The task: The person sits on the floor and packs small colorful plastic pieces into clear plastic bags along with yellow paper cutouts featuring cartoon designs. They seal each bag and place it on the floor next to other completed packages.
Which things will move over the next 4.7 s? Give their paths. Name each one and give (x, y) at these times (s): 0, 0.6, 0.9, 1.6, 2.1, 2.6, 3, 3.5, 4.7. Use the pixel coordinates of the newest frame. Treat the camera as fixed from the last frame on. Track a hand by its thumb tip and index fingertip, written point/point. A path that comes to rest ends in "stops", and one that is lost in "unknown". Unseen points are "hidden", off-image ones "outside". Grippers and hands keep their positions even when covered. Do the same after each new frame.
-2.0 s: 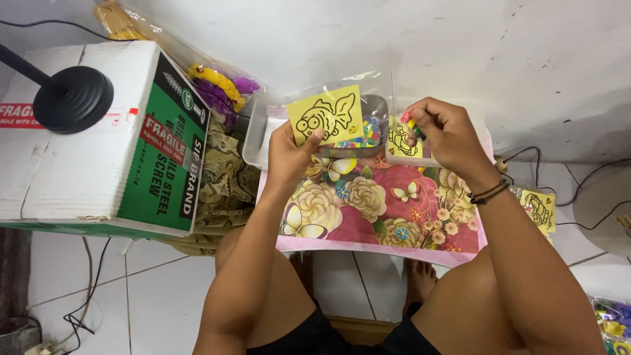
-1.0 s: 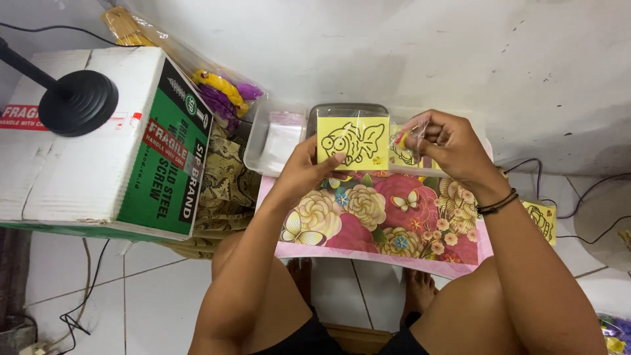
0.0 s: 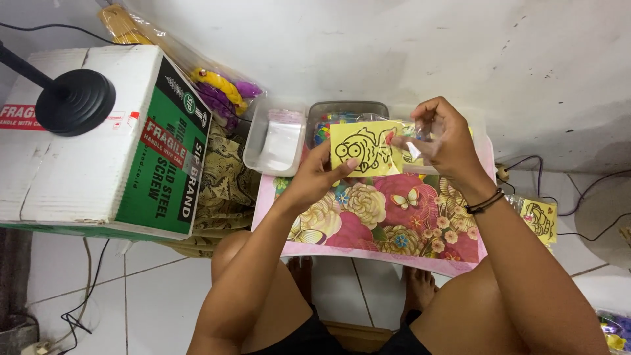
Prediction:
yellow fish card in clear bag: (366, 149) (370, 159) (372, 159) (379, 162) (328, 135) (313, 128) (313, 131) (314, 130) (326, 139)
strip of small colorful pieces: (396, 139) (377, 156) (375, 157) (366, 149) (314, 119) (297, 113) (298, 115) (299, 115) (311, 122)
left hand: (356, 161)/(357, 152) (365, 160)/(361, 155) (366, 163)/(361, 159) (358, 163)/(364, 172) (303, 125)/(312, 138) (287, 121)/(300, 133) (289, 126)/(303, 135) (290, 124)/(304, 134) (302, 129)/(312, 138)
right hand: (396, 137)/(417, 114) (381, 156)/(391, 150) (391, 157)/(397, 158) (382, 151)/(390, 153) (390, 107)/(384, 134) (326, 185)/(310, 169) (335, 168)/(330, 171) (328, 170)/(331, 170) (415, 145)/(420, 143)

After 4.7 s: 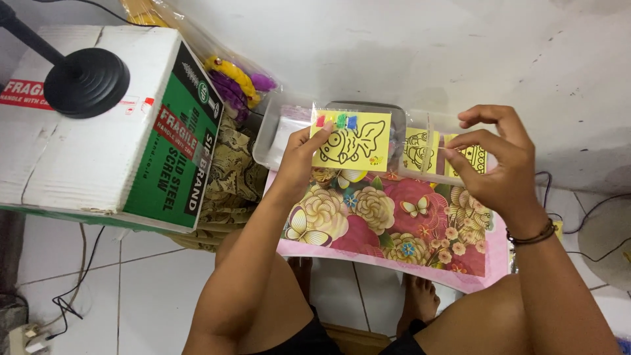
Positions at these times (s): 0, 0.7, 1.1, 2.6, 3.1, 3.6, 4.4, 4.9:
yellow fish card in clear bag: (351, 140) (383, 160) (378, 157) (432, 157) (405, 184) (403, 171) (402, 185) (407, 173)
strip of small colorful pieces: (337, 121) (369, 144) (363, 141) (434, 161) (398, 195) (395, 180) (394, 194) (396, 182)
left hand: (327, 128)/(336, 138) (372, 161)/(371, 158) (372, 163)/(366, 155) (381, 165)/(362, 127) (381, 161)/(372, 132) (377, 157)/(384, 143) (376, 156)/(371, 143) (389, 173)/(370, 129)
right hand: (447, 153)/(452, 152) (410, 173)/(415, 139) (421, 158)/(423, 158) (453, 148)/(471, 94) (441, 156)/(467, 95) (432, 156)/(430, 139) (433, 155)/(426, 149) (437, 145)/(435, 138)

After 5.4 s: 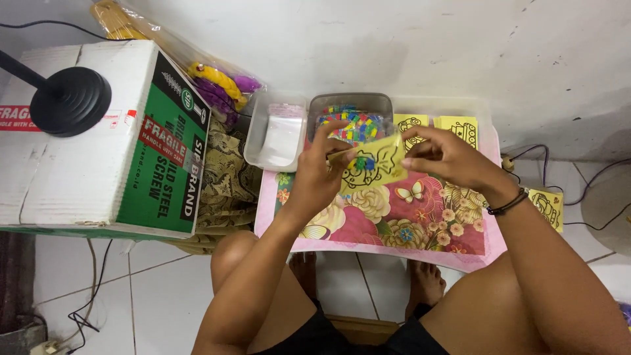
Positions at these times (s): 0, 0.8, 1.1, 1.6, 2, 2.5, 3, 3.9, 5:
yellow fish card in clear bag: (375, 163) (377, 168) (375, 160) (381, 190) (372, 183) (383, 174) (376, 147) (553, 148) (502, 331)
strip of small colorful pieces: (361, 166) (366, 177) (367, 169) (378, 204) (377, 196) (393, 185) (390, 156) (599, 172) outside
left hand: (352, 154)/(347, 123) (353, 164)/(351, 123) (352, 159)/(343, 122) (370, 173)/(369, 135) (353, 162)/(349, 132) (357, 167)/(360, 142) (351, 152)/(339, 133) (353, 175)/(352, 169) (337, 183)/(335, 175)
right hand: (412, 164)/(397, 142) (401, 174)/(391, 163) (398, 161)/(400, 160) (390, 180)/(380, 160) (391, 173)/(385, 136) (407, 145)/(405, 125) (404, 148)/(407, 104) (626, 171)/(624, 158) outside/(544, 352)

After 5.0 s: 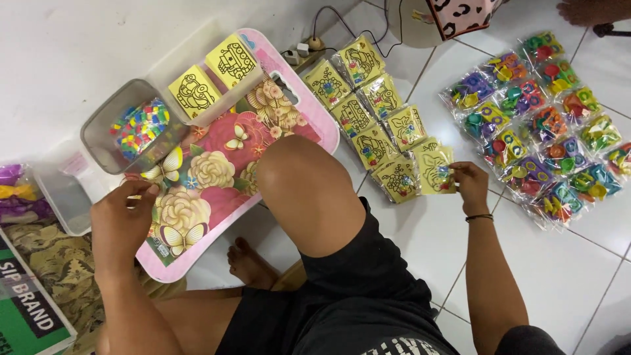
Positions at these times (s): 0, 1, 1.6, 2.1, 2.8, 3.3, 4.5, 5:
clear plastic bag: hidden hidden hidden hidden (101, 168) (98, 173) (44, 153) (105, 163)
left hand: (153, 194)/(147, 189) (166, 193)/(164, 174) (100, 188)/(102, 173) (78, 227)/(89, 218) (114, 250)/(124, 251) (127, 240)/(138, 243) (27, 192)/(76, 183) (67, 147)/(76, 149)
right hand: (455, 173)/(451, 165) (413, 168)/(416, 156) (286, 77)/(274, 55) (109, 189)/(97, 183) (131, 198)/(123, 196) (122, 192)/(116, 192) (50, 147)/(30, 143) (144, 174)/(109, 187)

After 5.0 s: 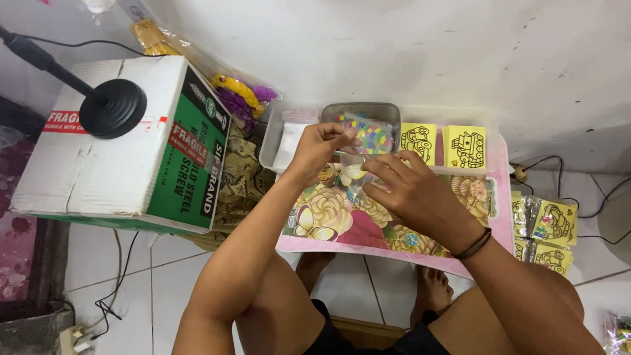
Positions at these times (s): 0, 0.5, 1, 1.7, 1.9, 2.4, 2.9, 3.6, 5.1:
clear plastic bag: (361, 160) (380, 180) (406, 167) (394, 157) (391, 156) (387, 155) (391, 156) (384, 163) (384, 175)
yellow tank card: (464, 147) (464, 147) (464, 147) (464, 147) (464, 147) (464, 148) (472, 115) (450, 101) (417, 138)
left hand: (353, 133)/(351, 136) (383, 165)/(381, 151) (383, 171)/(384, 171) (373, 169)/(366, 163) (371, 169)/(364, 163) (365, 170)/(360, 163) (366, 168)/(362, 163) (373, 169)/(368, 166) (379, 173)/(378, 173)
right hand: (386, 191)/(365, 183) (400, 170)/(401, 147) (418, 147)/(418, 140) (460, 156)/(465, 151) (452, 160)/(469, 150) (459, 154)/(463, 156) (494, 125)/(489, 121) (467, 117)/(497, 83) (449, 130)/(450, 115)

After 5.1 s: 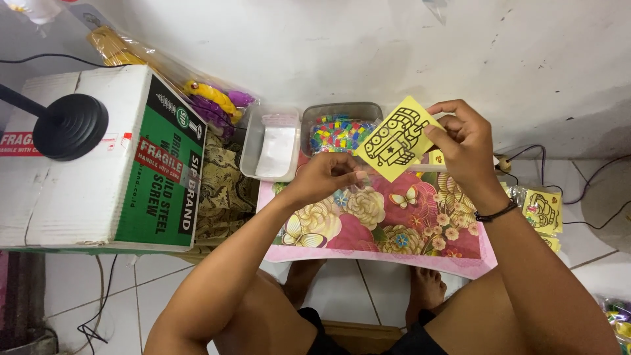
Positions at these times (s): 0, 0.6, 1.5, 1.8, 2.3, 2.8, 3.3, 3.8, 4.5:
clear plastic bag: (367, 179) (370, 169) (367, 172) (371, 166) (354, 148) (325, 133) (316, 135) (314, 149) (319, 151)
yellow tank card: (398, 139) (376, 164) (363, 175) (368, 171) (349, 153) (320, 140) (312, 139) (309, 153) (314, 155)
left hand: (362, 178)/(361, 177) (361, 178)/(362, 175) (368, 170)/(364, 175) (357, 183)/(359, 164) (336, 163)/(335, 144) (306, 152)/(304, 134) (301, 152)/(297, 138) (299, 164)/(297, 143) (304, 164)/(304, 143)
right hand: (430, 129)/(430, 113) (406, 143)/(400, 129) (393, 166)/(387, 152) (398, 157)/(395, 151) (396, 147)/(393, 143) (405, 136)/(403, 138) (329, 190)/(319, 178) (323, 184)/(315, 177) (344, 181)/(339, 180)

